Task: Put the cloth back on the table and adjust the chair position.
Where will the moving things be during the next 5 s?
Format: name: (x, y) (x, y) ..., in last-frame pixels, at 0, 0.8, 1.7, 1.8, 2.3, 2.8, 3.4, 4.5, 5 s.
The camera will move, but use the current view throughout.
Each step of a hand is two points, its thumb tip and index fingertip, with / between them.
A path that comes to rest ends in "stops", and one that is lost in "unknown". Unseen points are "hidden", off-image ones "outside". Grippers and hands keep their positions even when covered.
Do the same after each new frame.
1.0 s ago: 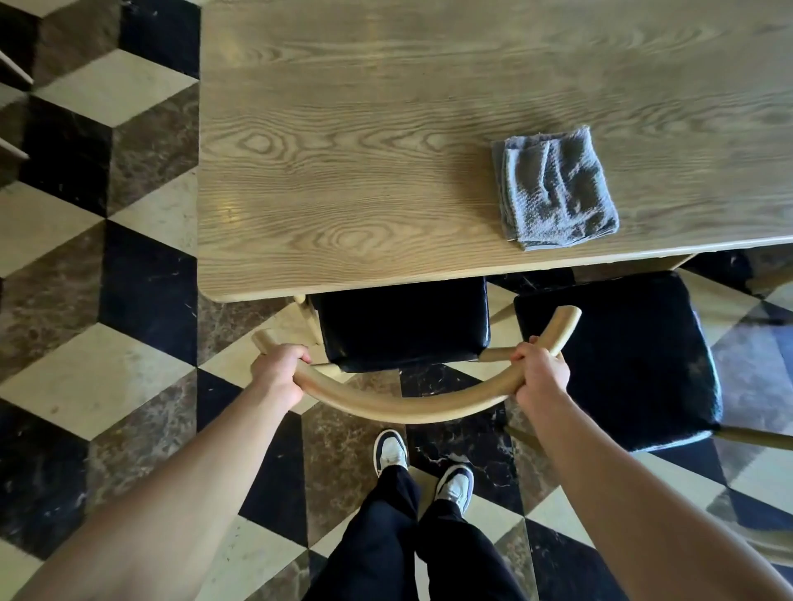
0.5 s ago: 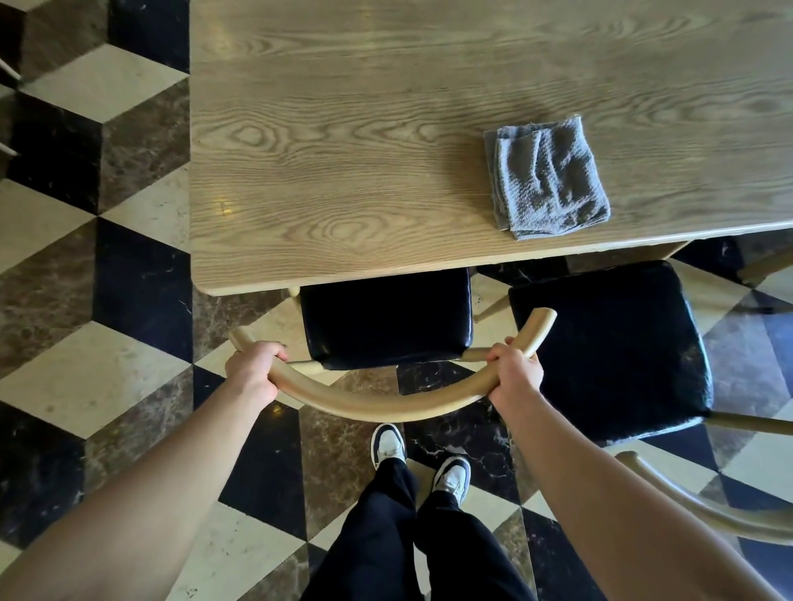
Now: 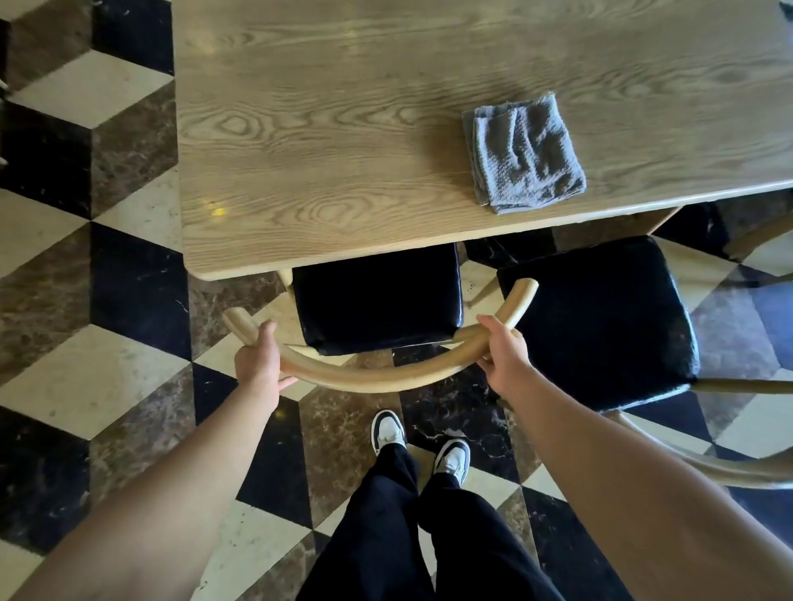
wooden chair with black seat: (378, 312) (394, 296) stops
wooden chair with black seat: (613, 332) (673, 379) (651, 358) (648, 356) (662, 359) (637, 349) (602, 297) (591, 276) (587, 266)
left hand: (268, 319)/(265, 340) (543, 426)/(525, 447) (765, 370)/(750, 398) (736, 366)/(738, 392) (693, 449)/(644, 462) (676, 438)/(641, 447) (630, 334)/(599, 339) (608, 269)/(580, 295) (593, 368)/(576, 380)
right hand: (476, 316)/(486, 325) (711, 499)/(686, 497) outside outside outside outside (787, 307)/(786, 301) outside/(767, 257) (702, 360)/(687, 364)

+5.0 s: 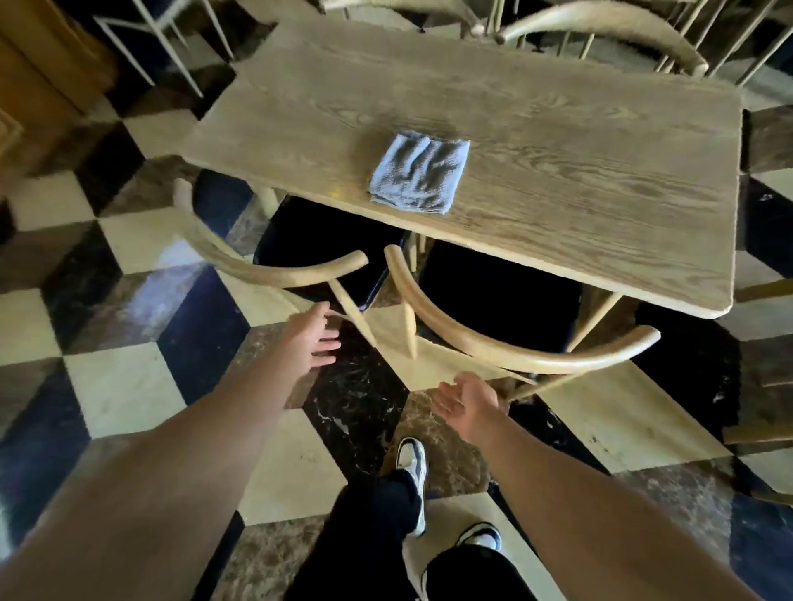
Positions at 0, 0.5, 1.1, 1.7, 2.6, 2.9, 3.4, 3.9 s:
wooden chair with black seat: (322, 258) (322, 258) (303, 259) (310, 265) stops
wooden chair with black seat: (498, 312) (498, 312) (498, 312) (498, 312) (498, 312) (485, 317) stops
left hand: (327, 306)/(330, 324) (208, 271)/(218, 290) (198, 230)/(193, 237) (214, 239)/(215, 236) (323, 275)/(327, 305) (406, 283)/(403, 298) (423, 297)/(420, 301) (422, 297)/(417, 311)
right hand: (455, 383)/(448, 384) (316, 297)/(313, 301) (297, 252)/(304, 271) (305, 265)/(317, 274) (416, 307)/(407, 328) (473, 325)/(467, 343) (475, 330)/(478, 343) (476, 329)/(474, 348)

